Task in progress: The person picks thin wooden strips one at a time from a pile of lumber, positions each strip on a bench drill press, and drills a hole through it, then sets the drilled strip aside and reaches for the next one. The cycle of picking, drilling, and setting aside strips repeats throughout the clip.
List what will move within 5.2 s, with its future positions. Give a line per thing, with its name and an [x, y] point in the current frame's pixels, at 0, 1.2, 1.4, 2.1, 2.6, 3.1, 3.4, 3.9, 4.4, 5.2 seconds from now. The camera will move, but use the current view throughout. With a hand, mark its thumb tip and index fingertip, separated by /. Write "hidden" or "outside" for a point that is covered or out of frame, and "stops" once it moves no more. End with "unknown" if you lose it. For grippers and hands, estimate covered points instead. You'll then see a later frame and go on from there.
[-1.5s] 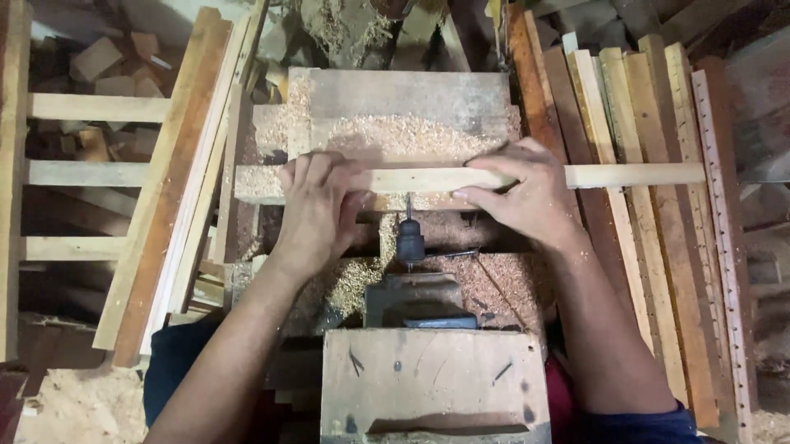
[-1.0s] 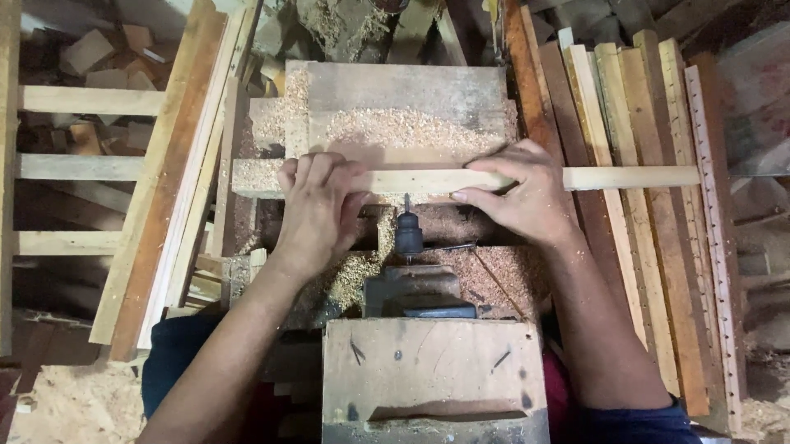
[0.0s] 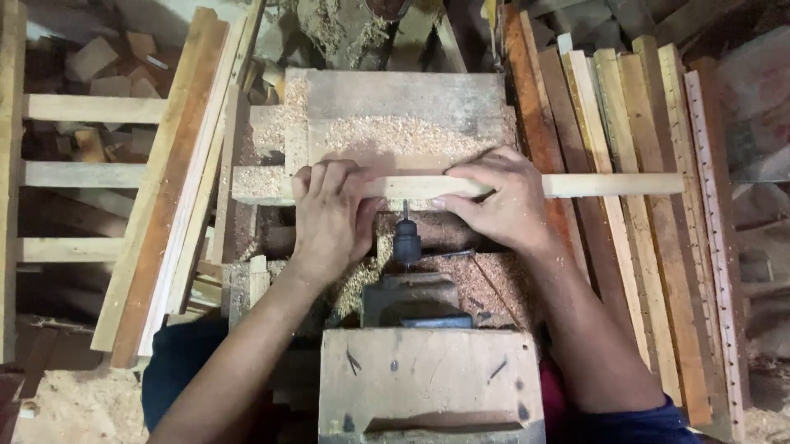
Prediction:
pale wooden strip with dark knot: [469, 186] [444, 180] [442, 179] [429, 174] [422, 180] [408, 177] [402, 179] [402, 187] [381, 181] [373, 179]
left hand: [379, 202]/[370, 180] [376, 196]/[374, 169] [373, 197]/[371, 169] [360, 189]/[356, 165] [371, 195]/[367, 171] [385, 194]/[383, 169] [381, 194]/[375, 168] [381, 199]/[376, 177] [360, 195]/[352, 172] [370, 191]/[368, 172]
right hand: [437, 201]/[446, 178] [439, 197]/[449, 172] [437, 194]/[447, 171] [451, 186]/[460, 164] [447, 192]/[461, 168] [440, 193]/[448, 169] [434, 193]/[443, 172] [433, 198]/[443, 177] [454, 193]/[465, 167] [448, 193]/[458, 169]

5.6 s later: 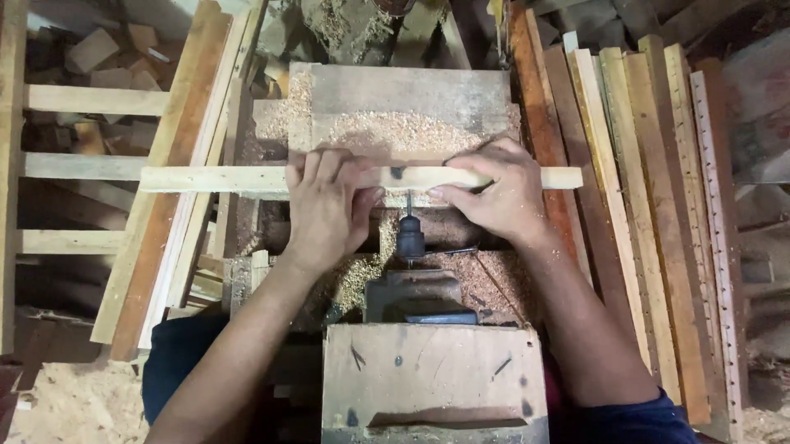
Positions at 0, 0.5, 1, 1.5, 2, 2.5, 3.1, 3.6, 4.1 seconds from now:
pale wooden strip with dark knot: [362, 179] [361, 183] [340, 179] [337, 185] [317, 178] [312, 182] [291, 180] [282, 170] [273, 179]
right hand: [439, 192]/[449, 169] [437, 197]/[451, 174] [453, 191]/[466, 167] [451, 197]/[463, 174] [437, 192]/[446, 170] [437, 198]/[447, 173] [454, 189]/[463, 168] [445, 187]/[450, 167] [436, 192]/[444, 171]

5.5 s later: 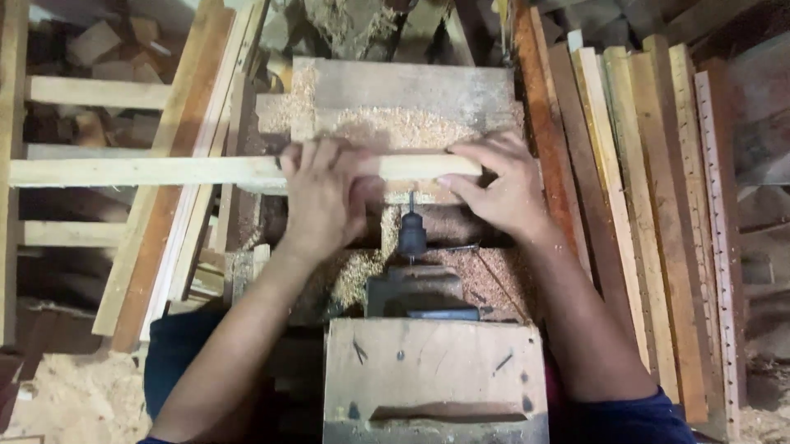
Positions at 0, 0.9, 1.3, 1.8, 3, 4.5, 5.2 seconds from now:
pale wooden strip with dark knot: [247, 170] [234, 172] [214, 167] [213, 177] [195, 178] [493, 166] [570, 158]
left hand: [366, 183]/[367, 161] [384, 187]/[380, 166] [385, 185]/[384, 161] [387, 191]/[384, 167] [386, 191]/[382, 169] [544, 191]/[546, 180] [604, 233]/[616, 208]
right hand: [444, 181]/[449, 155] [438, 193]/[443, 168] [440, 187]/[437, 164] [438, 192]/[439, 169] [433, 189]/[427, 168] [653, 343]/[677, 322] [627, 301]/[651, 282]

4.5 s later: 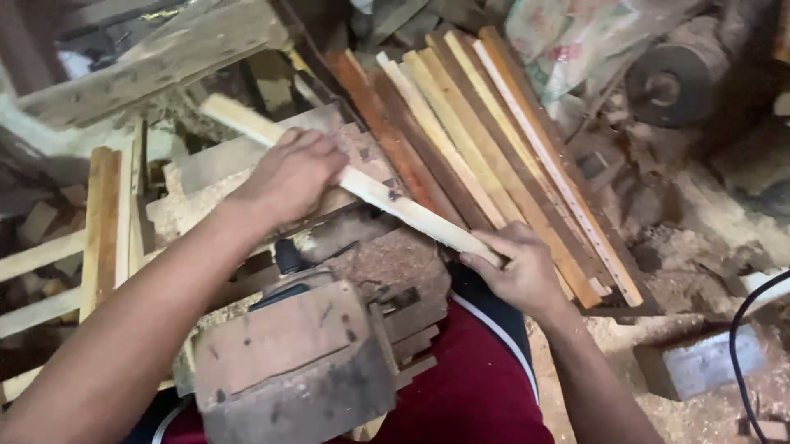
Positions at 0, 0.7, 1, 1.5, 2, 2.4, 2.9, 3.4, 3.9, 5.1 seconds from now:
pale wooden strip with dark knot: [354, 181] [422, 148] [442, 161] [410, 117] stops
bunch of pink and pale wooden strips: outside outside outside outside outside outside outside outside [7, 342] [7, 342]
left hand: [337, 186]/[336, 179] [419, 195]/[428, 173] [322, 169]/[318, 144] [62, 380]/[48, 371] outside outside outside outside/[5, 443] outside outside
right hand: [467, 258]/[471, 235] [472, 237]/[486, 214] [434, 230]/[446, 202] [180, 270]/[136, 246] [3, 410]/outside outside outside outside/[0, 403] outside outside

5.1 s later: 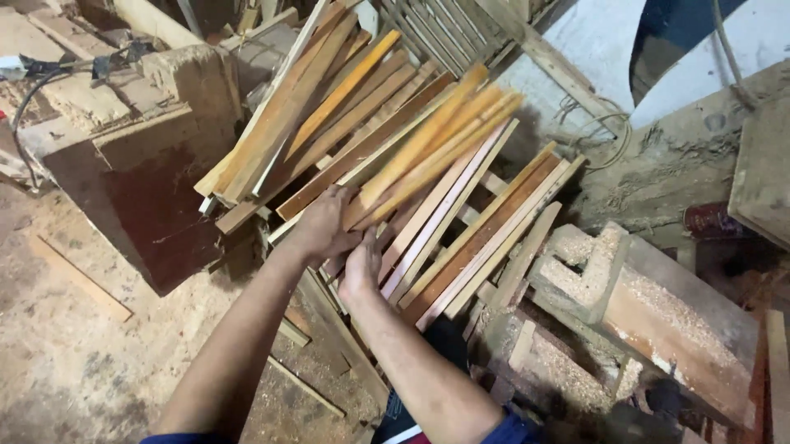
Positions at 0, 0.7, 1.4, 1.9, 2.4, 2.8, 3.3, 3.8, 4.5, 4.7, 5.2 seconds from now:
grey-brown wooden strip: hidden hidden [318, 97] [318, 97] [310, 112] [314, 111] [385, 188] [518, 250] outside outside outside
bunch of orange wooden strips: [432, 148] [433, 168] stops
tan wooden strip: [294, 109] [313, 91] [390, 157] stops
left hand: [360, 241]/[353, 192] [285, 178]/[263, 161] [255, 155]/[234, 157] [293, 170]/[287, 172] [259, 182]/[237, 166] [276, 164]/[257, 165] [310, 287]/[290, 282] [372, 243]/[359, 236] [647, 305]/[636, 279] [668, 326]/[660, 300] [656, 329]/[672, 315]
right hand: [371, 220]/[365, 227] [346, 239]/[367, 238] [339, 237]/[375, 222] [359, 230]/[381, 215] [362, 229]/[382, 217] [369, 228]/[382, 218] [391, 195]/[383, 207] [532, 239]/[533, 232] outside outside [784, 389]/outside

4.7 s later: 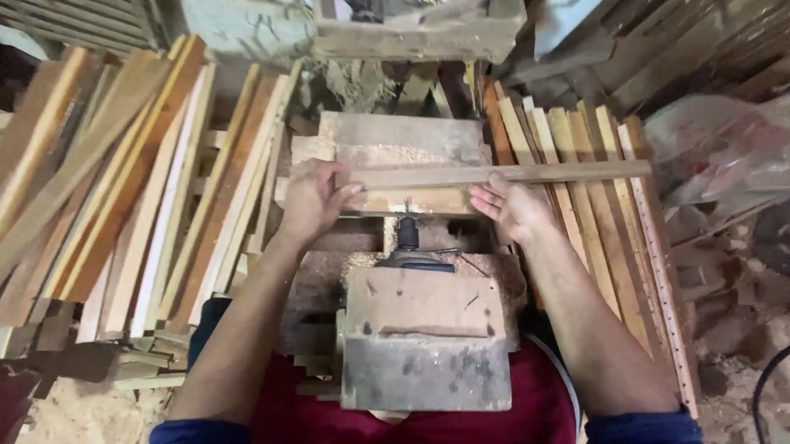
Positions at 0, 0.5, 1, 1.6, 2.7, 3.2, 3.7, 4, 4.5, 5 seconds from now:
grey-brown wooden strip: [475, 175] [490, 178] [500, 180] [504, 182] [507, 186] [504, 188] [499, 184] [498, 183] [494, 182] [489, 185]
left hand: [355, 189]/[343, 171] [369, 193]/[373, 173] [383, 194]/[391, 179] [396, 195]/[401, 182] [394, 198]/[390, 187] [394, 202]/[390, 191] [380, 202]/[376, 185] [378, 200]/[377, 183] [379, 198]/[382, 188] [390, 199]/[382, 182]
right hand: [490, 175]/[488, 180] [454, 181]/[456, 174] [434, 199]/[439, 174] [442, 193]/[449, 179] [435, 197]/[442, 184] [433, 200]/[441, 186] [445, 195]/[454, 179] [441, 197]/[451, 181] [440, 195]/[451, 179] [435, 196]/[443, 181]

